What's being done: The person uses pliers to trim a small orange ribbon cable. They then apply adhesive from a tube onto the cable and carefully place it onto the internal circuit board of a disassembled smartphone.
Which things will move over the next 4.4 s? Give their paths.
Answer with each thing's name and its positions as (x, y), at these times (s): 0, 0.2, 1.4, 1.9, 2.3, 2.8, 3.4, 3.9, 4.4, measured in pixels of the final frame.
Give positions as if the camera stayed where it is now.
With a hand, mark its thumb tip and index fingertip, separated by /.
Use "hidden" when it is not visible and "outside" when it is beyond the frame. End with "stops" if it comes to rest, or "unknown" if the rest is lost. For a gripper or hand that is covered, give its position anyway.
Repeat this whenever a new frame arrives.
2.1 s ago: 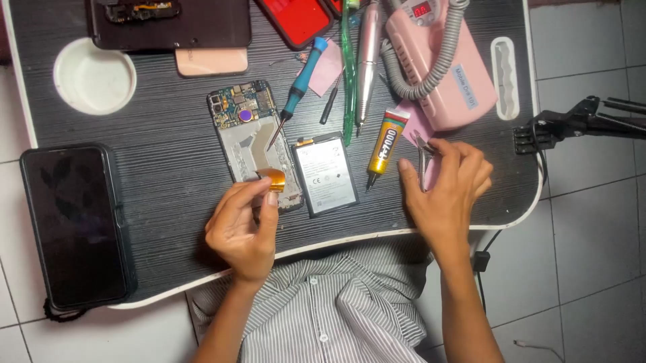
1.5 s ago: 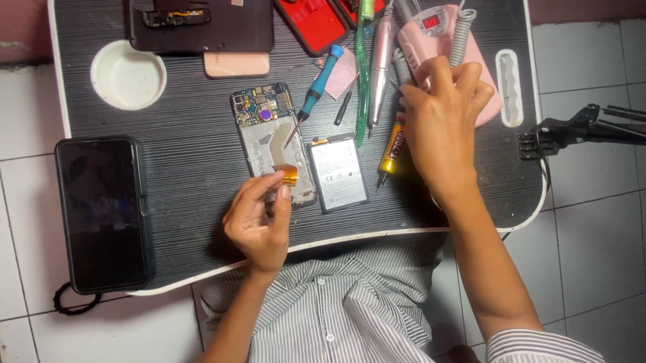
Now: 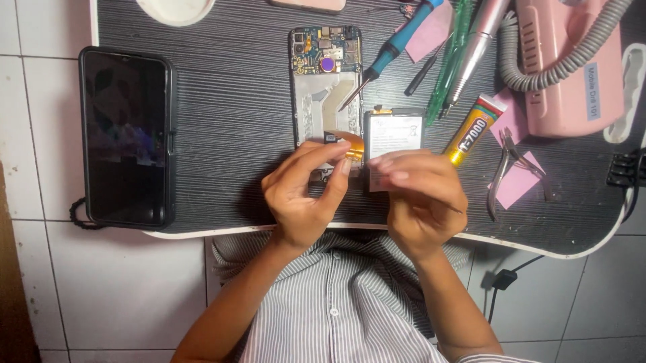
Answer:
right hand: (386, 174)/(391, 179) (373, 175)/(390, 184) (368, 170)/(378, 181) (371, 168)/(385, 179) (366, 165)/(379, 177) (364, 163)/(372, 178) (367, 165)/(380, 177) (364, 159)/(373, 171) (372, 170)/(388, 178)

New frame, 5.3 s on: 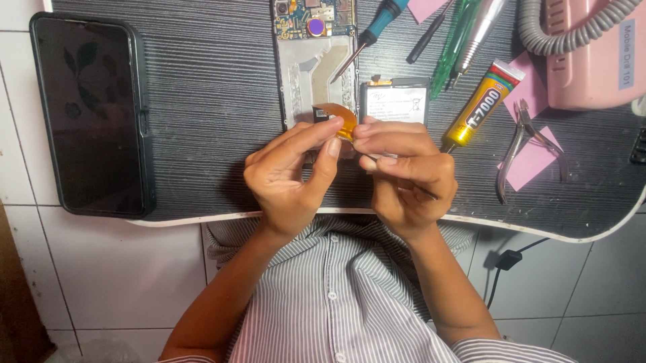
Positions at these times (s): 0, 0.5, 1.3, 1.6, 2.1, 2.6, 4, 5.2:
metal cutting pliers: (525, 132) (525, 132) (525, 132) (525, 132) (525, 132) (525, 132) (433, 147) (381, 164)
thin dark metal tool: (394, 171) (391, 173) (482, 78) (515, 44) (492, 44) stops
right hand: (362, 154)/(379, 164) (353, 151)/(366, 161) (437, 111)/(454, 98) (507, 59)/(520, 44) (536, 169)/(564, 145) (485, 180)/(548, 133) (441, 160)/(440, 137) (374, 153)/(390, 140)

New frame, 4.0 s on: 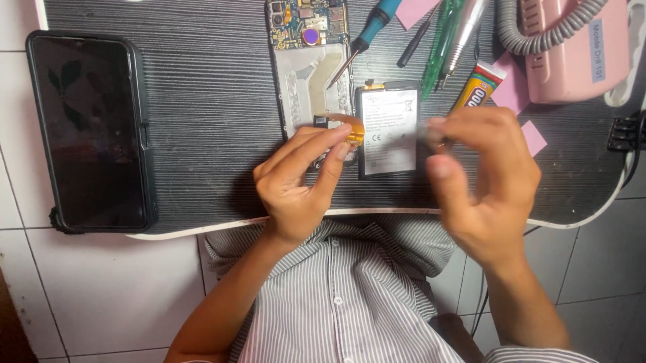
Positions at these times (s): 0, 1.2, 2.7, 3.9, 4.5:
metal cutting pliers: (436, 141) (390, 160) (381, 163) stops
right hand: (440, 155)/(437, 134) (375, 152)/(390, 139) (366, 153)/(381, 143) stops

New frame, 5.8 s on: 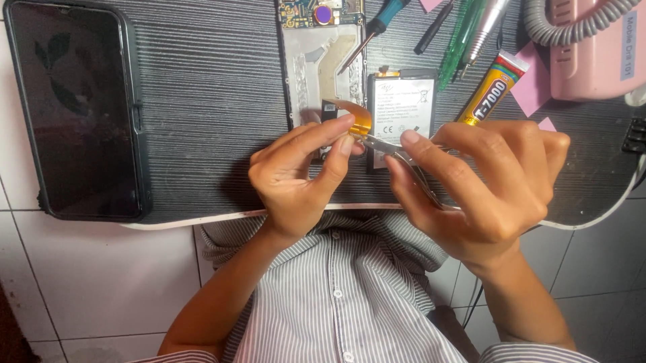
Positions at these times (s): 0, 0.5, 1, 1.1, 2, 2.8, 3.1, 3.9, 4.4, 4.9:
left hand: (349, 138)/(347, 121) (347, 137)/(347, 121) (352, 142)/(345, 119) (358, 139)/(347, 115) (355, 147)/(343, 124) stops
right hand: (389, 148)/(408, 138) (392, 146)/(410, 139) (394, 147)/(412, 139) (394, 142)/(415, 137) (399, 156)/(414, 147) (400, 158)/(415, 149) (399, 158)/(415, 149) (395, 156)/(411, 147) (395, 159)/(409, 147) (396, 154)/(409, 150)

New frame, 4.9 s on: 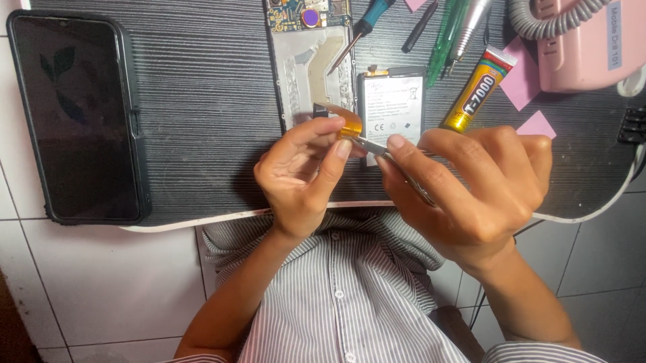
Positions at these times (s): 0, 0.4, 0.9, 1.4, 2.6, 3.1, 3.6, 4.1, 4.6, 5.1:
metal cutting pliers: (390, 157) (389, 157) (393, 158) (393, 160) (395, 158) (395, 159) (396, 161) (395, 161) (395, 161) (404, 155)
right hand: (383, 149)/(396, 145) (378, 154)/(395, 143) (384, 149)/(402, 144) (382, 151)/(397, 145) (387, 147)/(401, 144) (384, 151)/(399, 144) (385, 155)/(401, 147) (384, 152)/(401, 147) (386, 152)/(400, 146) (397, 148)/(413, 139)

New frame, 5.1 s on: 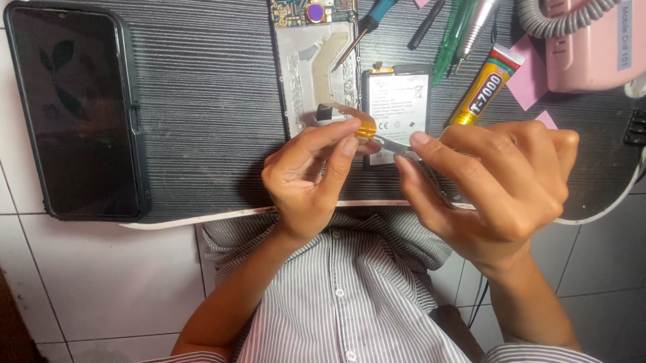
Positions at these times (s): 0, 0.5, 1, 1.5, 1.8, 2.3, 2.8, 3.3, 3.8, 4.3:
metal cutting pliers: (408, 155) (405, 157) (403, 161) (401, 160) (402, 160) (401, 159) (397, 159) (395, 158) (405, 160) (399, 162)
right hand: (401, 148)/(417, 139) (398, 148)/(413, 142) (396, 154)/(412, 148) (391, 153)/(407, 147) (391, 153)/(409, 145) (390, 151)/(407, 146) (390, 148)/(405, 145) (388, 149)/(402, 145) (395, 154)/(413, 146) (388, 154)/(407, 147)

